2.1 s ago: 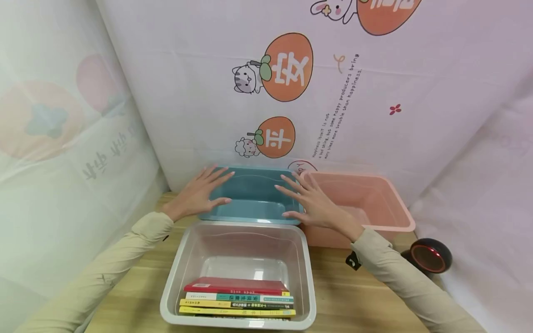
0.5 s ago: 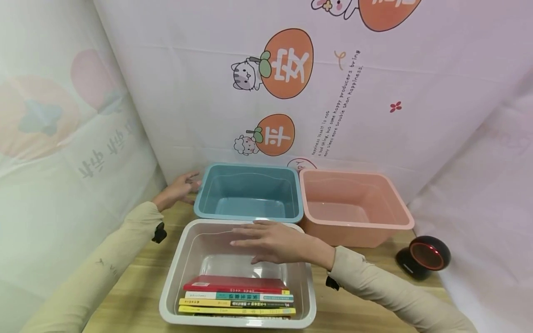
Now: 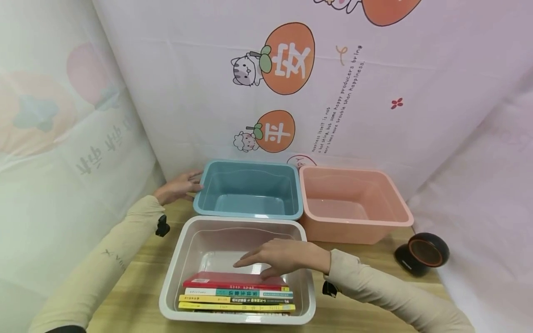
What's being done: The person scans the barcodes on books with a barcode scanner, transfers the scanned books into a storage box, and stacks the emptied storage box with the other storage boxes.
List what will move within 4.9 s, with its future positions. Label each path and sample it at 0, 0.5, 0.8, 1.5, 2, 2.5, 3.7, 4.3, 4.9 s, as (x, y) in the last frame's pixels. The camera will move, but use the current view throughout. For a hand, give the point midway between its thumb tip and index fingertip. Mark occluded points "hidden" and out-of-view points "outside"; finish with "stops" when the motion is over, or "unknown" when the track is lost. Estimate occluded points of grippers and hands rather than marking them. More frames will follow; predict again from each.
red book: (236, 282) (236, 282) (236, 281) (233, 273) (235, 262) (251, 249) (293, 220) (325, 205) (373, 213)
right hand: (252, 275) (259, 278) (262, 280) (273, 272) (276, 253) (274, 230) (314, 190) (357, 175) (401, 179)

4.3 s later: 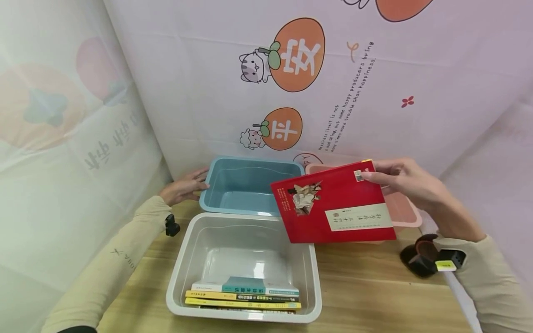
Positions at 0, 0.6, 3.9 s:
red book: (334, 204) (382, 213) (450, 260)
right hand: (367, 174) (412, 180) (467, 219)

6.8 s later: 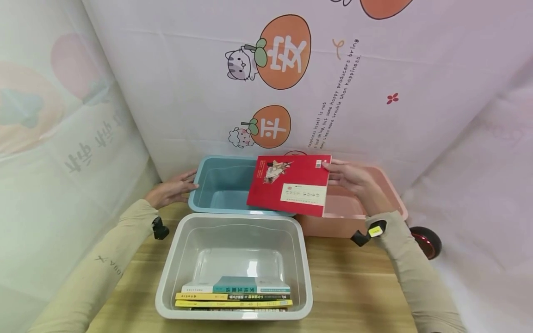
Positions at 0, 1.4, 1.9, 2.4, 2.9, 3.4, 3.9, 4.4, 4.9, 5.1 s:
red book: (290, 184) (243, 193) (245, 200) stops
teal and white illustrated book: (236, 286) (236, 286) (236, 286) (236, 286) (236, 286) (236, 286) (236, 286) (236, 285) (233, 280) (231, 275)
right hand: (327, 163) (276, 164) (277, 170) (275, 188) (271, 218) (271, 239) (274, 280) (277, 290) (277, 277) (273, 269)

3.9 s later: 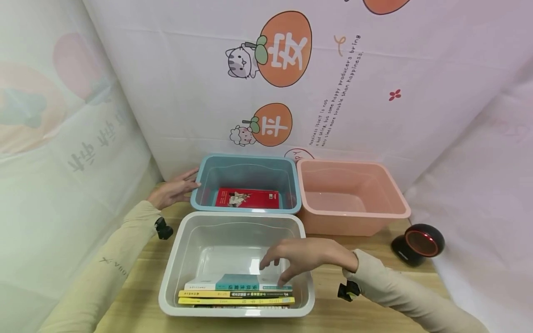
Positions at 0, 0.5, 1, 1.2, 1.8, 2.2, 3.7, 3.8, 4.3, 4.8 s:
teal and white illustrated book: (238, 284) (238, 283) (235, 278) (233, 273) (238, 254) (245, 251) (326, 207) (333, 205) (371, 207) (400, 230)
right hand: (276, 278) (278, 288) (278, 275) (274, 267) (266, 239) (267, 231) (358, 182) (367, 180) (405, 180) (415, 198)

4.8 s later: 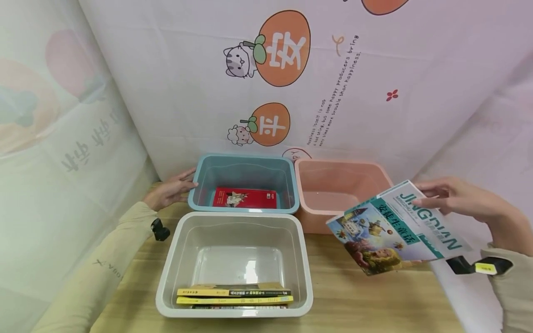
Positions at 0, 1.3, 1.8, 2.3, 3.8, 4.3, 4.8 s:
teal and white illustrated book: (397, 229) hidden hidden (440, 258) hidden (320, 176) (287, 180)

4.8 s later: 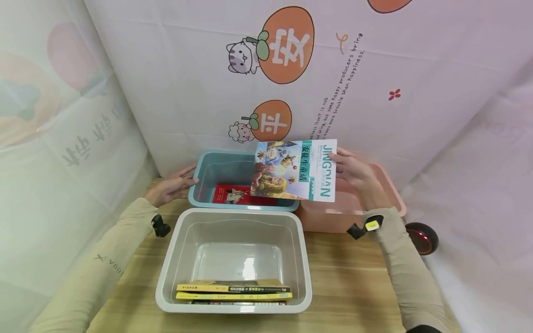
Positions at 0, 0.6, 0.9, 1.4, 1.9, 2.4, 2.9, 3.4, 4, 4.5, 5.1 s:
teal and white illustrated book: (288, 178) (257, 181) (257, 186) (246, 195) stops
yellow and black book: (233, 287) (233, 287) (233, 287) (233, 287) (233, 287) (233, 287) (233, 287) (233, 287) (233, 287) (232, 283) (225, 275)

